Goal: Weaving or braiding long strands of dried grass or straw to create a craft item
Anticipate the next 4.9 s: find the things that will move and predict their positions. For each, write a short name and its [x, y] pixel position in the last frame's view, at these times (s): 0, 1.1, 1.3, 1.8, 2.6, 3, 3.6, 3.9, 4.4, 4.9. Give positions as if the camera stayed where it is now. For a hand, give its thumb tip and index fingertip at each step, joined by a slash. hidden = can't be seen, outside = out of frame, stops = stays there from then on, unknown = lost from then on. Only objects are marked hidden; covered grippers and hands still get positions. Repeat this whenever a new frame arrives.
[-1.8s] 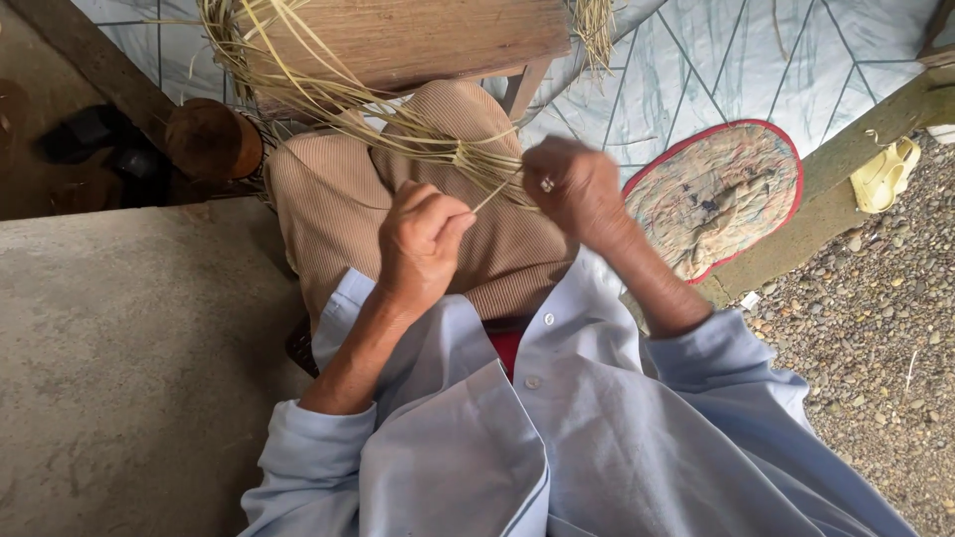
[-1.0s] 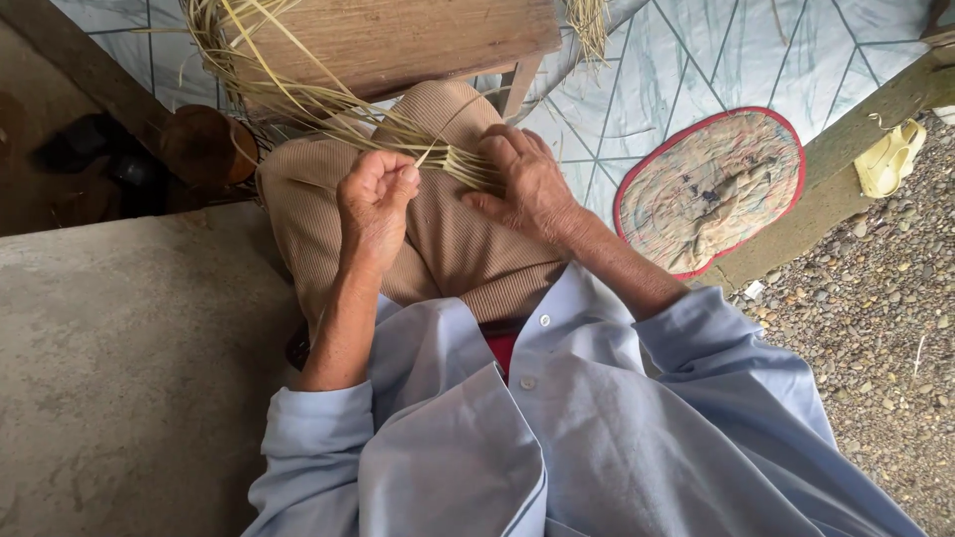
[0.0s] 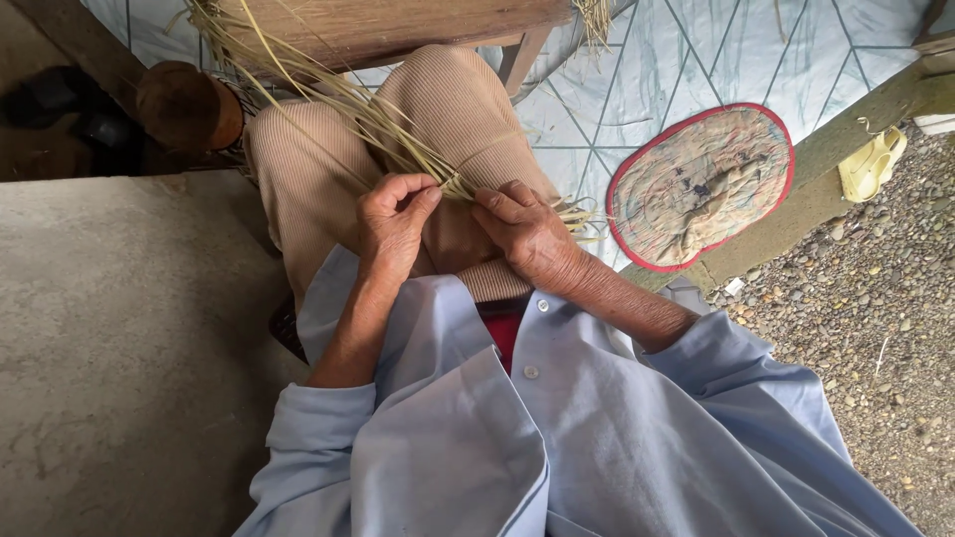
right hand: [483, 216]/[475, 209] [462, 187]/[460, 186] [460, 199]/[464, 195] [469, 200]/[469, 189] [479, 194]/[470, 193] [467, 191]/[468, 185] [471, 195]/[471, 188] [465, 210]/[474, 210] [448, 180]/[430, 174] [444, 168]/[438, 171]

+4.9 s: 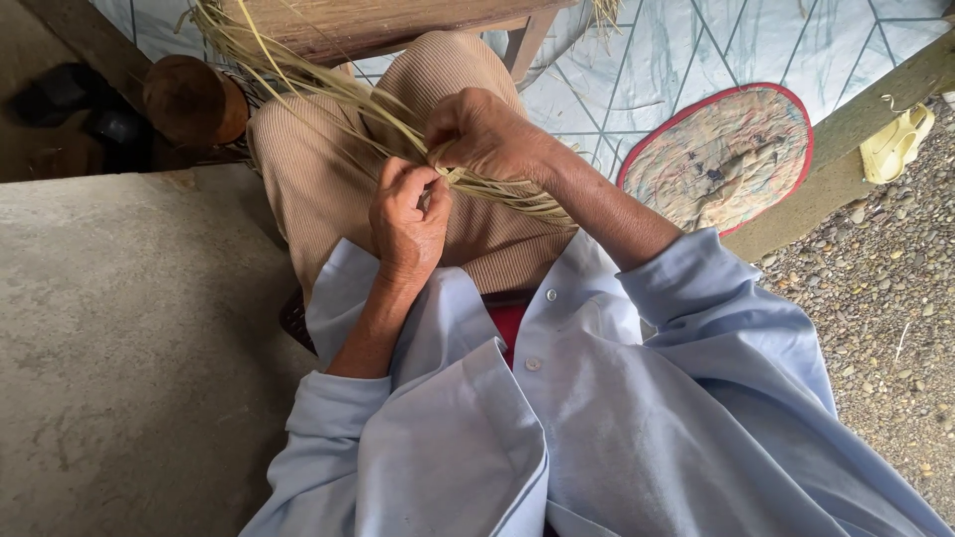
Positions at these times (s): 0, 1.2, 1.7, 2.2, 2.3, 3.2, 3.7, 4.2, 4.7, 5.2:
left hand: [437, 180]/[437, 179] [445, 174]/[440, 177] [446, 171]/[441, 172] [444, 169]/[442, 172] [452, 170]/[444, 172] [445, 168]/[436, 180] [447, 171]/[441, 173] [449, 166]/[441, 177] [443, 166]/[440, 175] [452, 173]/[444, 174]
right hand: [445, 159]/[439, 162] [459, 161]/[478, 153] [463, 182]/[484, 179] [460, 163]/[454, 164] [461, 161]/[454, 162] [443, 146]/[454, 149] [452, 145]/[470, 150] [444, 153]/[445, 153] [446, 202]/[451, 190] [467, 182]/[487, 170]

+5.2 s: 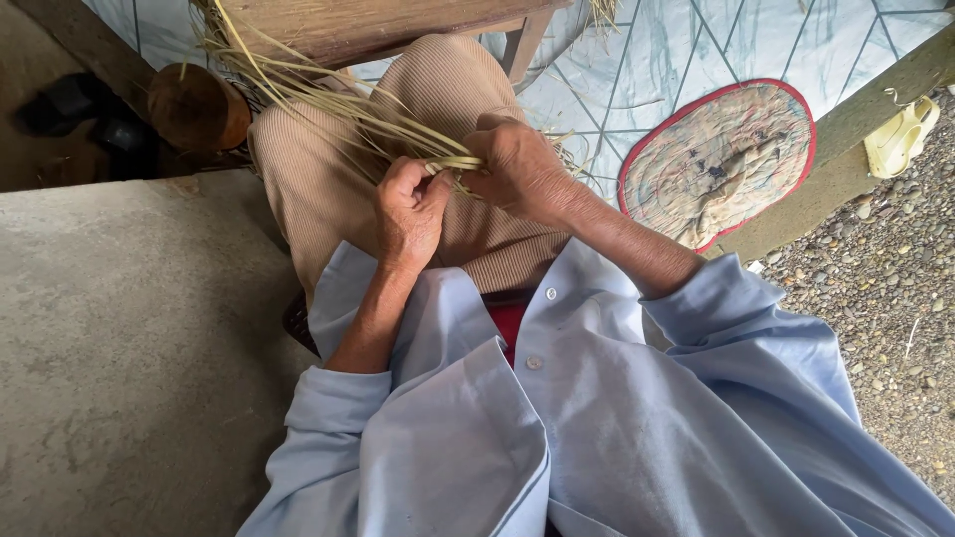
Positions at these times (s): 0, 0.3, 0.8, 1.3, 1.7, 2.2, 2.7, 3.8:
right hand: [464, 181]/[484, 170] [472, 189]/[473, 189] [440, 161]/[434, 161] [445, 154]/[452, 149] [444, 198]/[461, 187] [468, 156]/[480, 157] [460, 176]/[477, 181] [465, 170]/[472, 167]

